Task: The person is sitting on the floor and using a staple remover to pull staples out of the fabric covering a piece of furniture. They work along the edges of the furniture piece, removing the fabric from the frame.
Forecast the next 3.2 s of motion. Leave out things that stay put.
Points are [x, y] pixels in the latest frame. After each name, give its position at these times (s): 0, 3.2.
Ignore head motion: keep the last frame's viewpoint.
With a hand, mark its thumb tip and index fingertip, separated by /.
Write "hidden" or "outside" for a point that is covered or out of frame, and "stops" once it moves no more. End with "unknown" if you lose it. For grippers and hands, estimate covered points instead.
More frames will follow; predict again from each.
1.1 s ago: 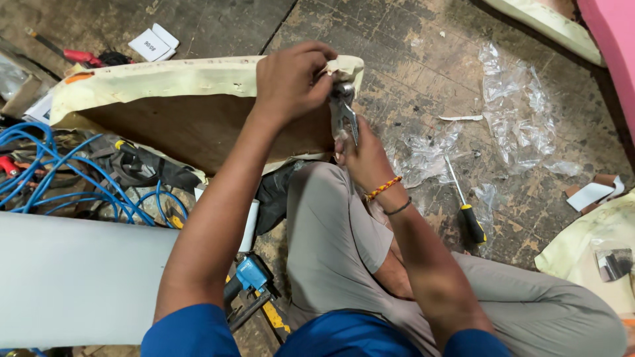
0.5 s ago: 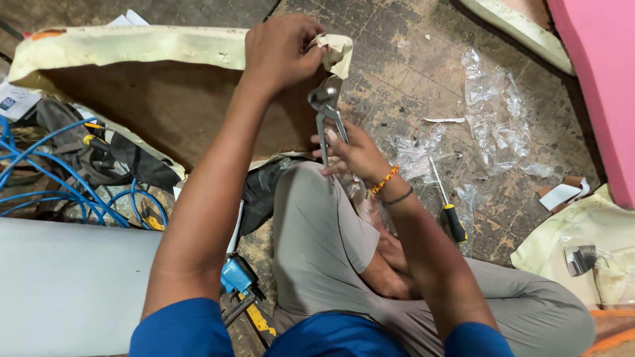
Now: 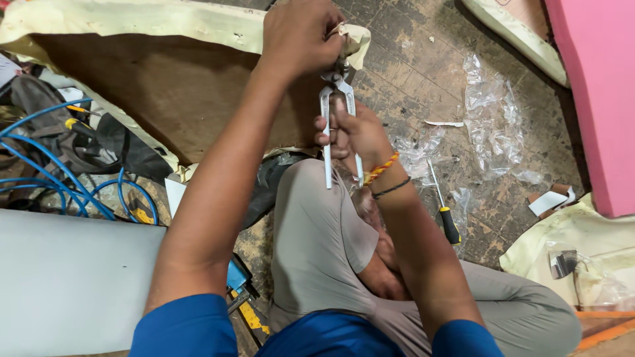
metal pincers: [338, 109] [354, 89]
cream fabric cover: [179, 22] [221, 34]
right hand: [336, 102]/[328, 99] [358, 97]/[342, 85]

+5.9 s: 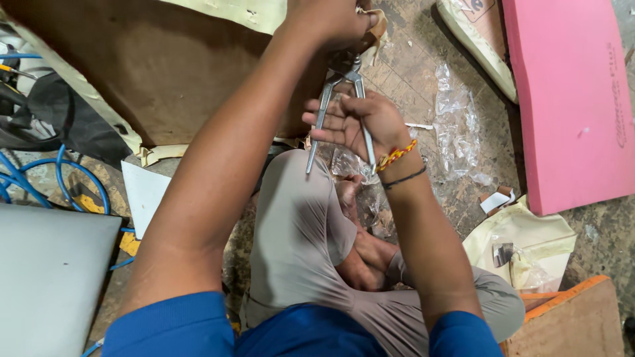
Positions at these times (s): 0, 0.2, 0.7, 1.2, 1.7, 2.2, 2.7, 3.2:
wooden panel with orange foam padding: [179, 64] [181, 65] [180, 71] [173, 64] [180, 61] [191, 65] [208, 59] [212, 59]
metal pincers: [344, 99] [356, 101] [361, 113] [354, 105] [374, 132] [395, 183] [403, 190] [344, 128]
cream fabric cover: [233, 12] [235, 14] [224, 23] [223, 14] [235, 9] [219, 11] [220, 7] [224, 7]
left hand: [375, 20]/[362, 8] [379, 25]/[365, 11] [381, 40]/[369, 24] [378, 30]/[368, 15] [373, 39]/[371, 18] [391, 37]/[383, 24] [368, 59]/[374, 44] [372, 61]/[375, 44]
right hand: [345, 99]/[329, 92] [357, 97]/[342, 91] [355, 102]/[353, 100] [347, 114]/[356, 87] [371, 136]/[365, 124] [392, 183]/[387, 174] [404, 190]/[394, 181] [357, 119]/[340, 113]

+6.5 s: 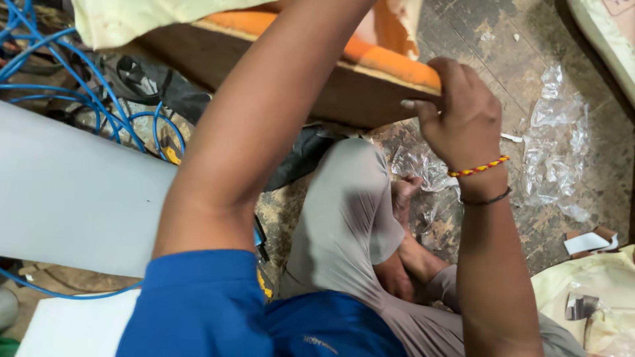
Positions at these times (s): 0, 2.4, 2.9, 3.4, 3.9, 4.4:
wooden panel with orange foam padding: [332, 84] hidden hidden hidden outside outside
metal pincers: hidden [462, 178] [462, 178] [470, 188] [502, 120] outside
cream fabric cover: hidden outside [276, 7] [240, 36] [196, 70] [153, 52]
right hand: [416, 98]/[434, 72] [353, 8]/[354, 4] [491, 188]/[494, 186] [458, 205]/[470, 207] [485, 161]/[478, 154] [527, 59]/outside

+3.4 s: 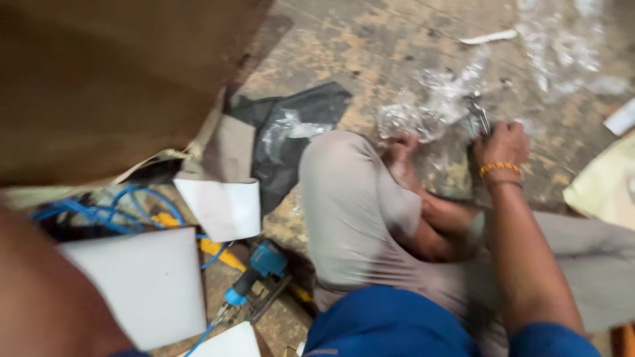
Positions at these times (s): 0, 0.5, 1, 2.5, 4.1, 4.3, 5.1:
wooden panel with orange foam padding: hidden [111, 50] [24, 54] [66, 96] hidden hidden [45, 106]
metal pincers: [479, 119] [486, 58] outside [230, 59] [409, 68] [460, 75] [298, 66]
cream fabric cover: [158, 88] [133, 152] [76, 167] [170, 145] hidden hidden [199, 128]
right hand: [474, 137]/[487, 133] [483, 97]/[473, 93] outside [241, 78]/[234, 54] [402, 64]/[398, 61] [445, 85]/[458, 71] [298, 73]/[284, 55]

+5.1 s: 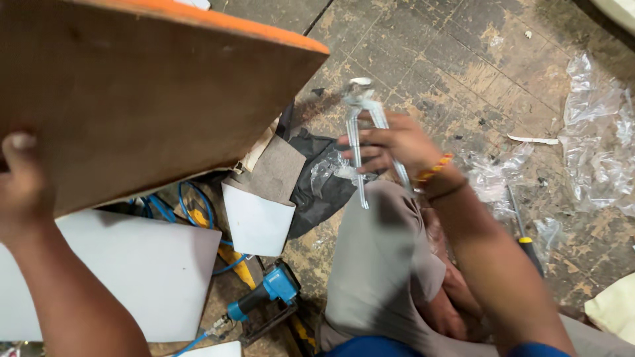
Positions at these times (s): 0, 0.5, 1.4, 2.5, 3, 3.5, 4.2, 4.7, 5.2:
wooden panel with orange foam padding: [149, 99] [157, 117] [151, 101] hidden hidden [309, 84] [301, 127] [297, 125] [298, 115]
metal pincers: [365, 124] [343, 124] [342, 104] [441, 170] [434, 171] [443, 186] stops
screwdriver with black and yellow handle: [524, 238] [524, 238] [524, 238] [524, 238] [524, 238] [520, 238] [406, 160] [392, 158] [410, 155]
cream fabric cover: [258, 149] [224, 44] [245, 152] hidden hidden [230, 157] [265, 251] [279, 276] [271, 268]
left hand: [20, 148]/[32, 145] [40, 186]/[42, 184] [68, 167]/[46, 177] unknown
right hand: [368, 131]/[358, 113] [337, 124]/[333, 108] [331, 114]/[327, 100] [440, 183]/[464, 164] [453, 193]/[466, 173] [515, 252]/[534, 257] [402, 164]/[398, 152] [381, 155]/[380, 145] [400, 145]/[391, 146]

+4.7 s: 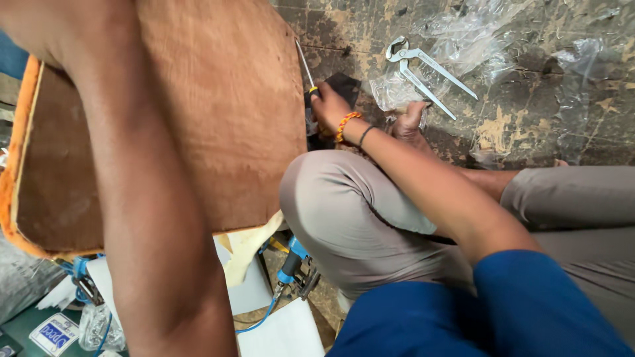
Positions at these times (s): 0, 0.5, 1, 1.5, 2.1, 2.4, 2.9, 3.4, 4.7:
wooden panel with orange foam padding: [189, 119] [191, 108] [171, 97] [157, 103] [162, 101] [170, 95] [171, 79] [174, 82] [161, 146]
metal pincers: [425, 72] [425, 72] [425, 72] [425, 72] [446, 37] [388, 43] [327, 55] [328, 57] [589, 33]
screwdriver with black and yellow handle: [313, 87] [321, 75] [463, 16] [454, 33] [446, 26] stops
cream fabric cover: [248, 246] [244, 241] [244, 225] [227, 211] [212, 194] [210, 186] [210, 168] [216, 172] [200, 250]
left hand: outside outside outside/[61, 5] [106, 33]/[72, 49] [102, 46]/[63, 51] [104, 54]/[80, 50] [99, 57]/[110, 67] [101, 71]/[104, 86] [81, 119]/[93, 127]
right hand: [305, 89]/[307, 78] [316, 67]/[312, 73] [461, 41]/[468, 17] [430, 99]/[448, 64] [444, 62]/[460, 50] [387, 54]/[384, 56] [330, 54]/[319, 61] [326, 55]/[323, 65] [539, 81]/[614, 25]

